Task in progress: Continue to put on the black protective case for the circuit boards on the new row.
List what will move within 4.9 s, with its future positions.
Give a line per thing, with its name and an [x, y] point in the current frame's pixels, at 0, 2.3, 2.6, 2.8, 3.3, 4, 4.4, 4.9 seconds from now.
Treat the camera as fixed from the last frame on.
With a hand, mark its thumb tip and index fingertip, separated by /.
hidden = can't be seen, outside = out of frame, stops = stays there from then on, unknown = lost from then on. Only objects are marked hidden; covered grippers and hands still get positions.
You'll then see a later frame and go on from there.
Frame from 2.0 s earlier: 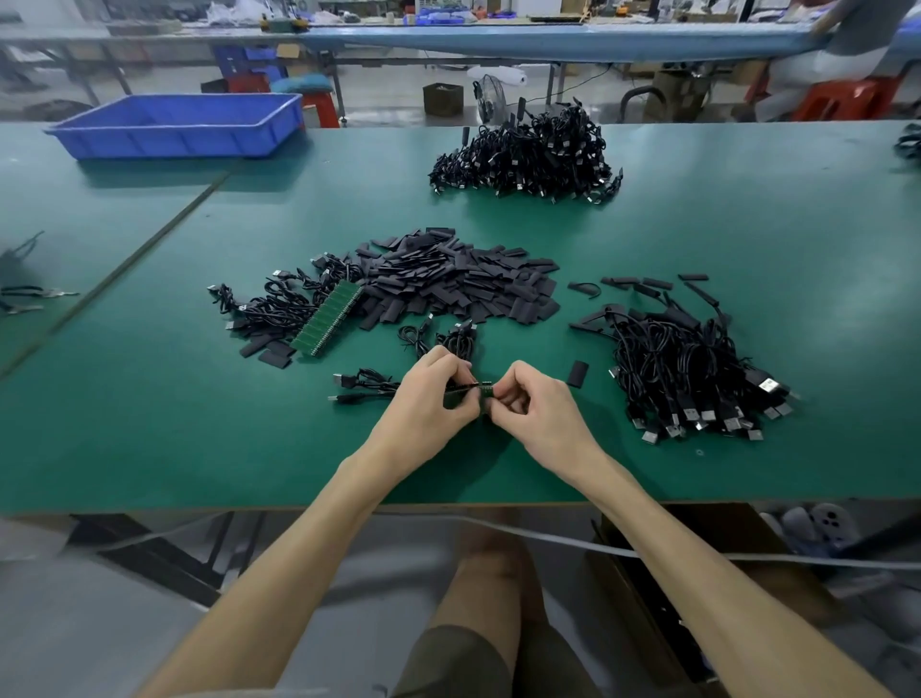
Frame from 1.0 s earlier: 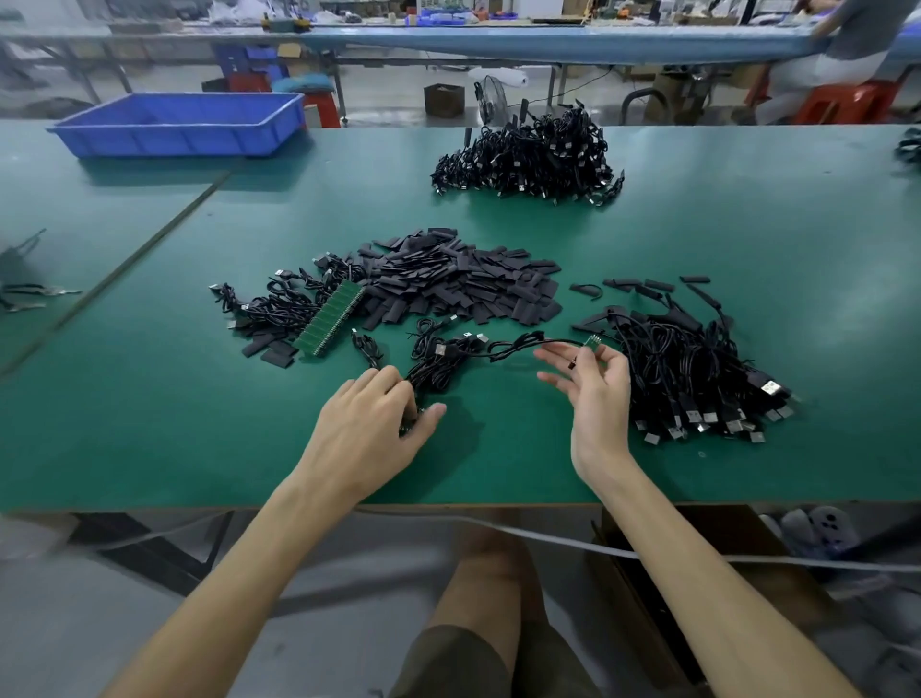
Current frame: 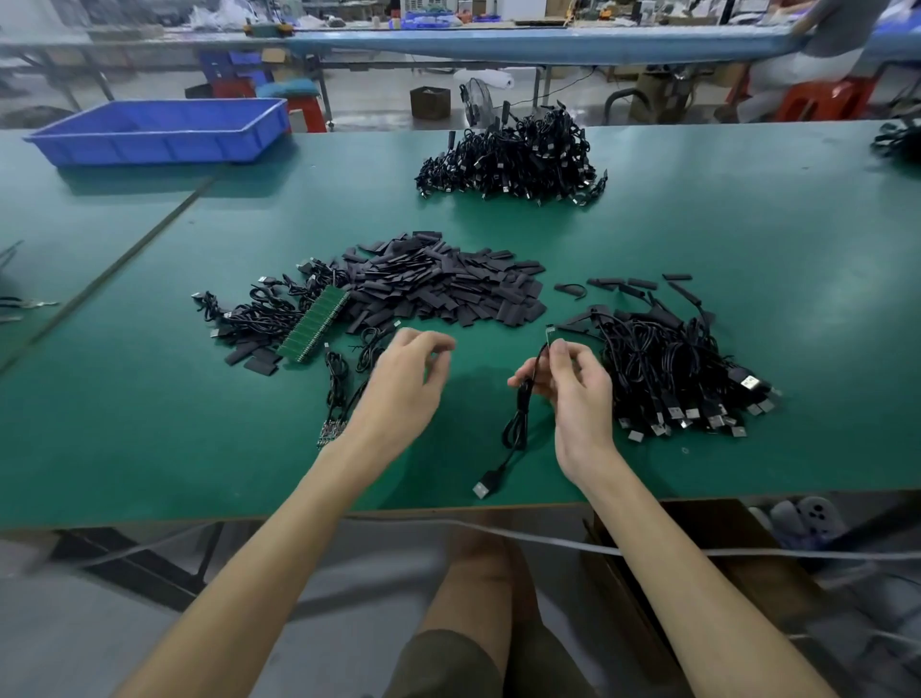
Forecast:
black USB cable with small circuit board: [517, 425] [540, 444] [541, 438] [539, 437] [548, 447] [550, 454] stops
right hand: [558, 345]/[540, 356] [522, 358]/[511, 388] [532, 353]/[517, 380] [533, 350]/[515, 378] [529, 362]/[525, 392] [526, 365]/[527, 396] [526, 362]/[524, 393] [525, 360]/[518, 394]

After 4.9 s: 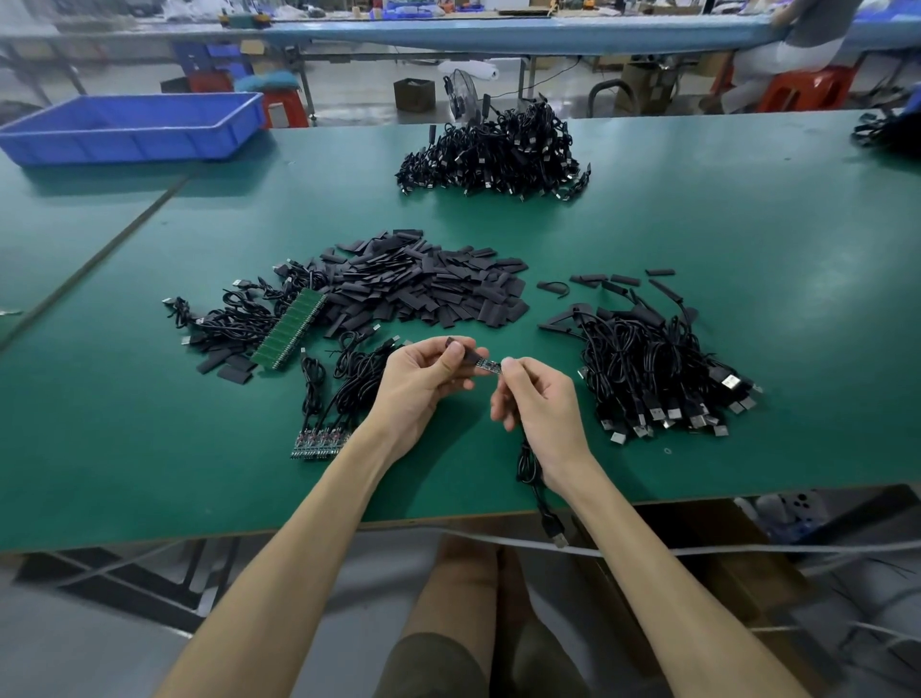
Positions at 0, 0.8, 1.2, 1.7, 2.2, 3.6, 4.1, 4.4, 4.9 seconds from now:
left hand: [462, 345]/[474, 346] [473, 362]/[475, 351] [473, 364]/[477, 351] [474, 361]/[478, 349] [472, 364]/[481, 350] [480, 369]/[480, 362] [483, 369]/[485, 365] [482, 372]/[487, 366] [477, 362]/[490, 360]
right hand: [506, 361]/[499, 396] [490, 368]/[483, 399] [489, 370]/[482, 399] [489, 371]/[478, 397] [488, 371]/[478, 400] [489, 364]/[479, 400] [491, 362]/[482, 400] stops

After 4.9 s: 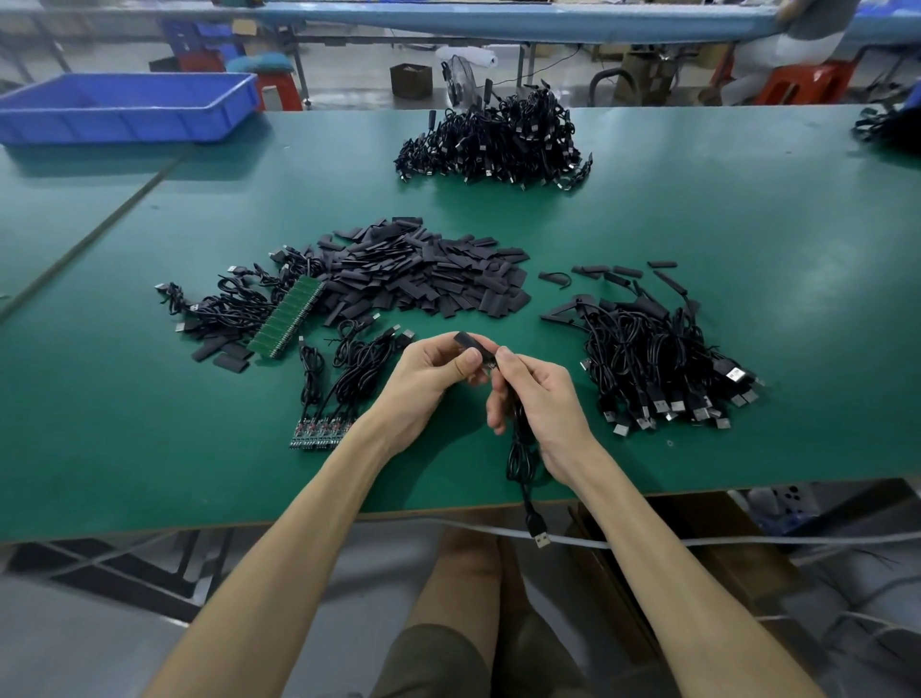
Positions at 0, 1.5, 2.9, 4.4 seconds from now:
black USB cable with small circuit board: [521, 450] [520, 446] [514, 426] [524, 423]
left hand: [481, 353]/[494, 352] [482, 347]/[491, 341] [469, 332]/[479, 351] [491, 367]/[487, 355]
right hand: [501, 349]/[492, 390] [499, 347]/[486, 389] [486, 371]/[475, 391] [497, 360]/[484, 392]

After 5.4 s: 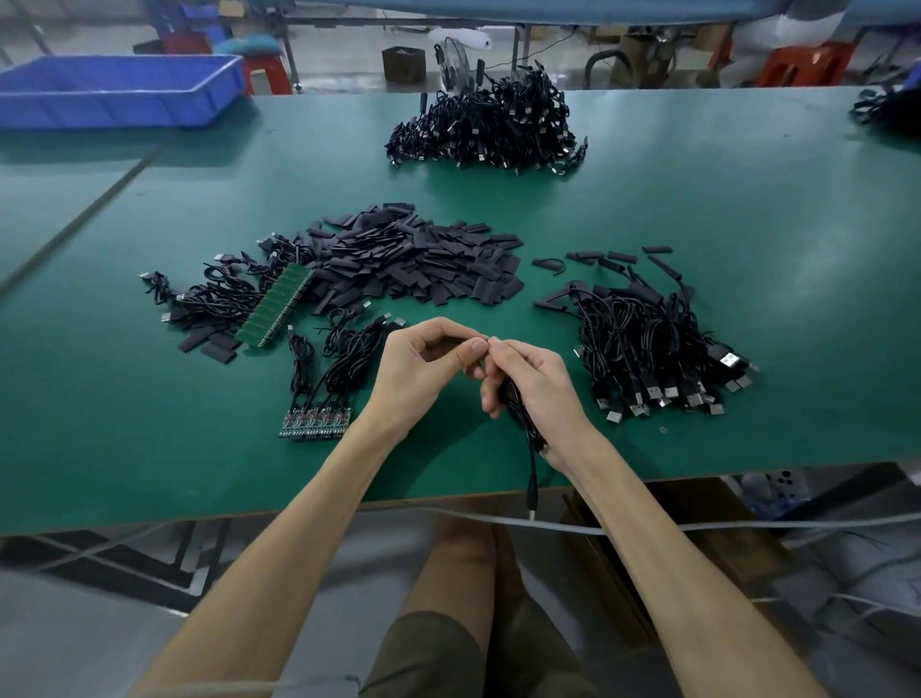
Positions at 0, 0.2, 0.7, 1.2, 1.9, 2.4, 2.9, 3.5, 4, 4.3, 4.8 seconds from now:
black USB cable with small circuit board: [518, 409] [519, 410] [519, 411] [517, 415] [519, 417] [522, 418] [521, 420] [520, 419] [530, 385] [523, 375] [661, 275]
black protective sleeve: [455, 343] [455, 343] [460, 348] [465, 353] [458, 350] [461, 356] [459, 352] [462, 352] [527, 298] [505, 293] [637, 206]
left hand: [480, 348]/[480, 344] [478, 349]/[480, 344] [472, 346]/[485, 340] [448, 357]/[461, 344] [444, 355]/[459, 339] [446, 364]/[465, 346] [443, 348]/[463, 343] [447, 353]/[461, 343] [529, 399]/[513, 419] [529, 383]/[522, 400] [676, 286]/[656, 315]
right hand: [491, 341]/[486, 377] [490, 341]/[484, 377] [492, 344]/[490, 378] [484, 351]/[474, 382] [481, 344]/[476, 381] [482, 345]/[476, 380] [480, 345]/[473, 380] [483, 346]/[474, 376] [524, 325]/[504, 335] [527, 319]/[492, 330] [512, 356]/[481, 354]

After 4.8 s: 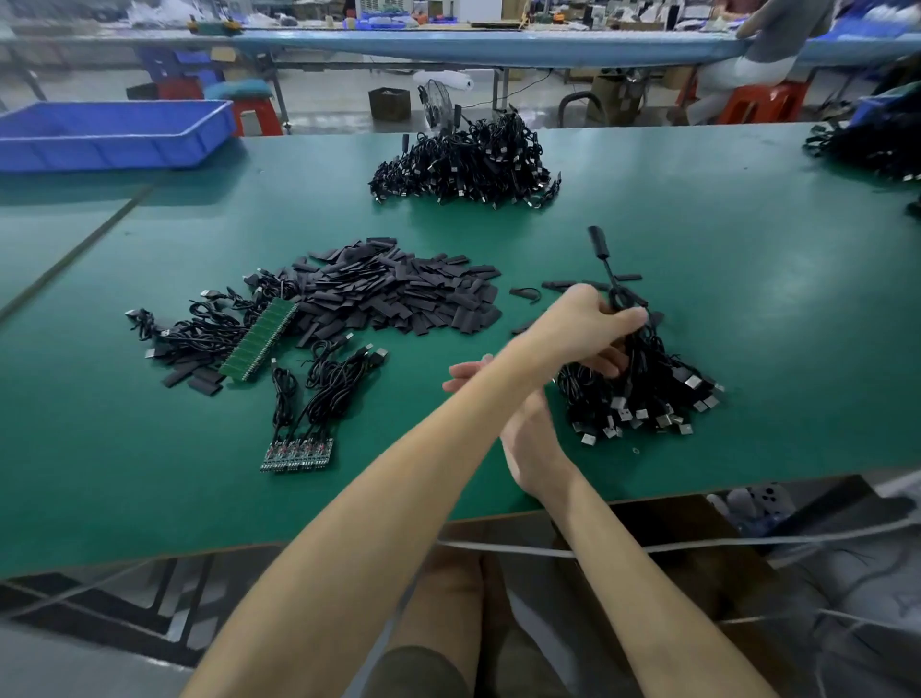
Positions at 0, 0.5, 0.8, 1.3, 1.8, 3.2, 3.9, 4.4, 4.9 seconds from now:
row of circuit boards with black cables: [311, 414] [311, 414] [317, 405] [386, 413] [399, 401] [356, 386] [296, 405] stops
black USB cable with small circuit board: hidden hidden hidden hidden hidden [470, 429] [491, 443] [491, 440] [481, 446]
black protective sleeve: hidden hidden hidden hidden hidden hidden hidden [470, 325] [451, 339]
left hand: [637, 314]/[621, 341] [502, 335]/[511, 330] [353, 473]/[349, 389] [406, 397]/[407, 409] [412, 414]/[404, 419] [417, 411]/[395, 409] [454, 316]/[436, 324] [480, 332]/[460, 339] [451, 352]/[456, 342]
right hand: [489, 383]/[460, 382] [478, 368]/[453, 376] [478, 367]/[449, 385] [415, 424]/[412, 395] [427, 420]/[438, 416] [501, 355]/[490, 346] [498, 358]/[484, 364] [492, 357]/[478, 365] [469, 362]/[459, 378]

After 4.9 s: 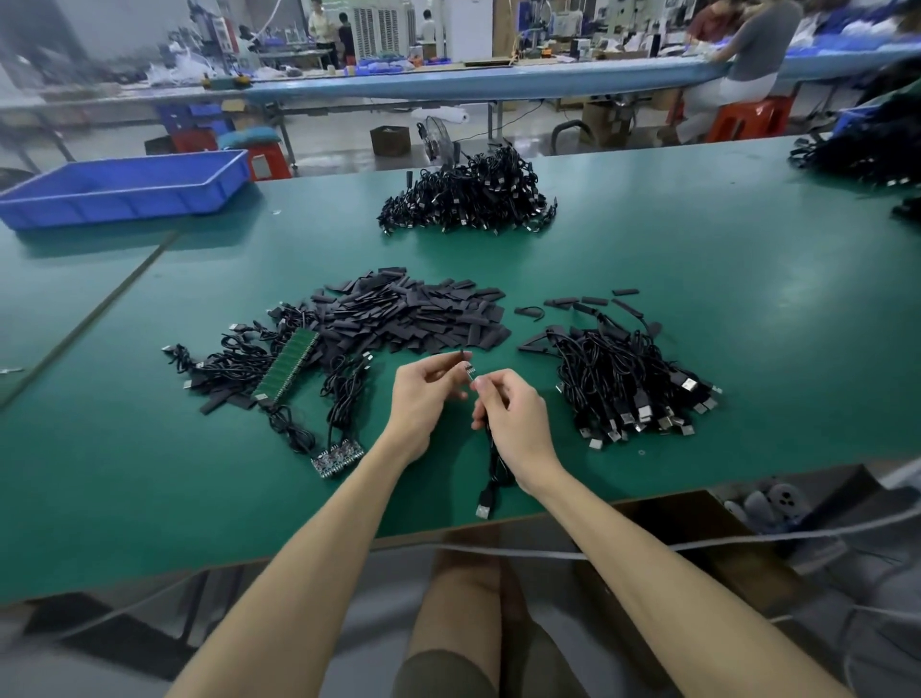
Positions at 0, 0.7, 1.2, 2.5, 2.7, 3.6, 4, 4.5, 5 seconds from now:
black protective sleeve: [463, 358] [457, 353] [457, 351] [452, 359] [451, 361] [459, 369] [459, 369] [443, 368] [456, 368]

